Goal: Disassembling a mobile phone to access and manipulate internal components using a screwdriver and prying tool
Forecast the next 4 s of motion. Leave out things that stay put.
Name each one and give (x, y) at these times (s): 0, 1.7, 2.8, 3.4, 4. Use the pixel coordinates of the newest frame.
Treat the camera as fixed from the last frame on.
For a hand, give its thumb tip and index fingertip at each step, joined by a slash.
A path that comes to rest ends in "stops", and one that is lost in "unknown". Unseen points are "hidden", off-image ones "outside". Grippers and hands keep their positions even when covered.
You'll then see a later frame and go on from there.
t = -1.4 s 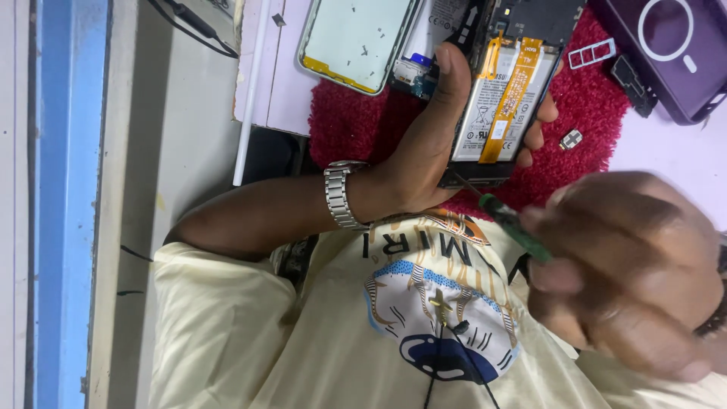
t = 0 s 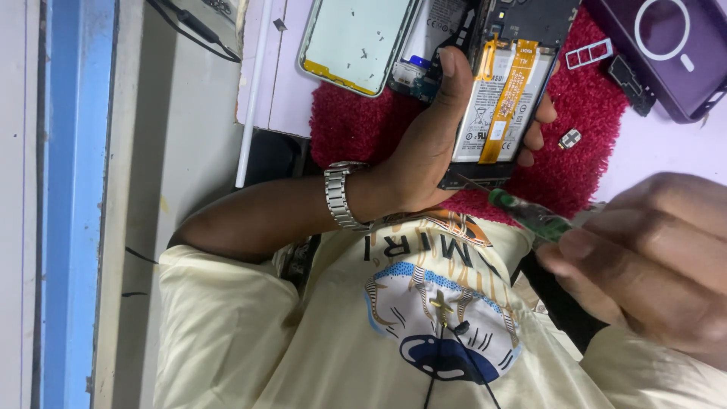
opened Samsung phone with orange flex cable: (511, 82) (532, 99) (519, 87) stops
green-handled screwdriver: (548, 225) (637, 208) (523, 251) (526, 277) (535, 243)
black plastic bottom cover of the phone: (477, 176) (484, 196) (480, 182) stops
left hand: (445, 58)/(550, 91) (474, 65)/(579, 104) (459, 57)/(562, 98) (451, 59)/(556, 100) (457, 61)/(557, 101)
right hand: (546, 280)/(561, 242) (648, 228)/(634, 217) (518, 280)/(552, 277) (510, 310)/(536, 312) (522, 284)/(557, 263)

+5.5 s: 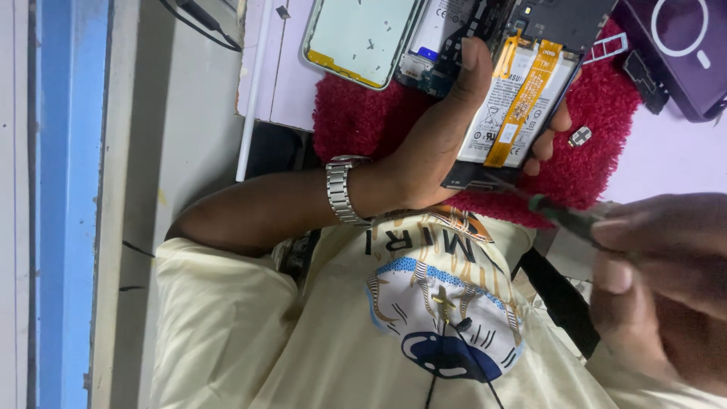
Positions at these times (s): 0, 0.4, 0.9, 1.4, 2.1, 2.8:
opened Samsung phone with orange flex cable: (526, 77) (518, 78) (512, 73) (508, 72) stops
black plastic bottom cover of the phone: (480, 178) (480, 177) (478, 173) (474, 171) (470, 171) (469, 166)
left hand: (463, 49)/(566, 96) (459, 46)/(567, 94) (450, 41)/(559, 97) (444, 37)/(554, 90) stops

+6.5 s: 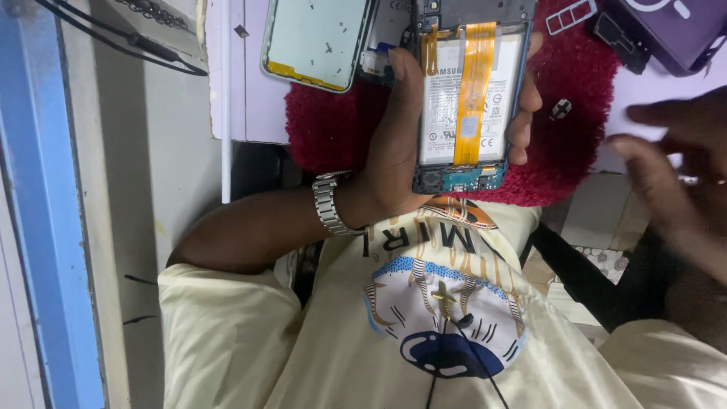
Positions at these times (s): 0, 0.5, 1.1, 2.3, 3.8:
opened Samsung phone with orange flex cable: (471, 70) (475, 66) (472, 67) (461, 54) (443, 64)
left hand: (393, 57)/(537, 40) (393, 48)/(531, 34) (391, 52)/(530, 33) (503, 140)/(523, 56) (513, 152)/(546, 90)
right hand: (590, 158)/(600, 130) (467, 187)/(492, 160) (463, 181)/(480, 167) (516, 142)/(543, 126) (540, 303)/(553, 264)

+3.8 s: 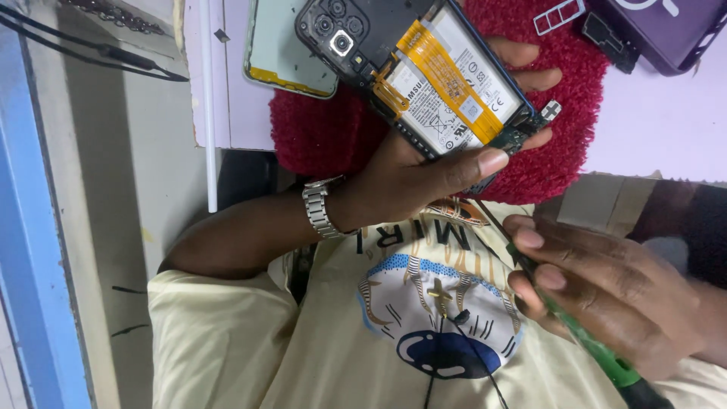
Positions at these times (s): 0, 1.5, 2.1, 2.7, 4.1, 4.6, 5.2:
opened Samsung phone with orange flex cable: (426, 70) (413, 74) (410, 69) (411, 68) (430, 64) (463, 89) (472, 96)
green-handled screwdriver: (562, 312) (482, 310) (469, 312) (524, 303) (613, 226) (651, 203) (592, 206)
left hand: (500, 160)/(531, 96) (498, 149)/(477, 47) (495, 140)/(481, 50) (493, 141)/(488, 56) (466, 140)/(476, 34) (425, 148)/(426, 134) (436, 133)/(430, 150)
right hand: (532, 307)/(543, 271) (465, 268)/(480, 274) (446, 262)/(463, 273) (499, 249)/(503, 237) (573, 191)/(568, 149) (643, 223)/(648, 168) (574, 219)/(588, 189)

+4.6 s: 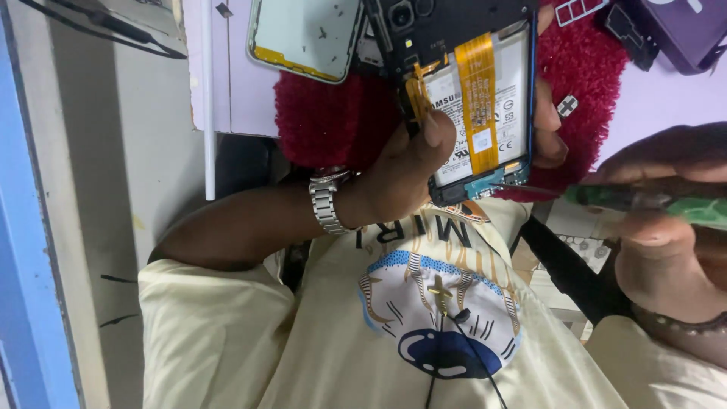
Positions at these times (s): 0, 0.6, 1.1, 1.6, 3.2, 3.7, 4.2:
opened Samsung phone with orange flex cable: (469, 82) (483, 88) (484, 87) (493, 80) (486, 90) (460, 76) (448, 56)
green-handled screwdriver: (659, 203) (596, 204) (588, 235) (571, 229) hidden (519, 256) (513, 261)
left hand: (428, 142)/(430, 127) (444, 125)/(435, 143) (444, 116)/(455, 124) (444, 96)/(472, 78) (432, 108)/(436, 137) (418, 117)/(472, 89) (431, 110)/(445, 97)
right hand: (652, 223)/(657, 169) (587, 217)/(601, 188) (562, 248)/(594, 221) (514, 254)/(567, 240) (667, 208)/(607, 170) (507, 192)/(507, 181) (498, 182)/(497, 177)

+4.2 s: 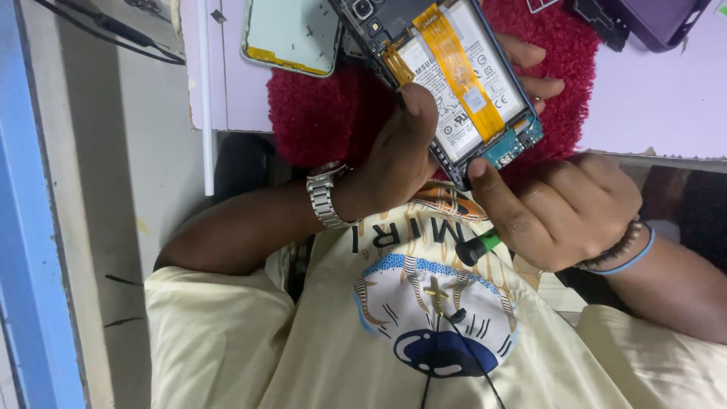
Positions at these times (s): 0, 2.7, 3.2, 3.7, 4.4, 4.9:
opened Samsung phone with orange flex cable: (437, 62) (301, 7) (375, 29) (398, 110) (499, 165) (473, 144)
green-handled screwdriver: (498, 236) (630, 81) stops
left hand: (423, 113)/(437, 101) (303, 33)/outside (381, 68)/(433, 47) (485, 185)/(501, 123) (534, 169)/(551, 61) (503, 111)/(495, 71)

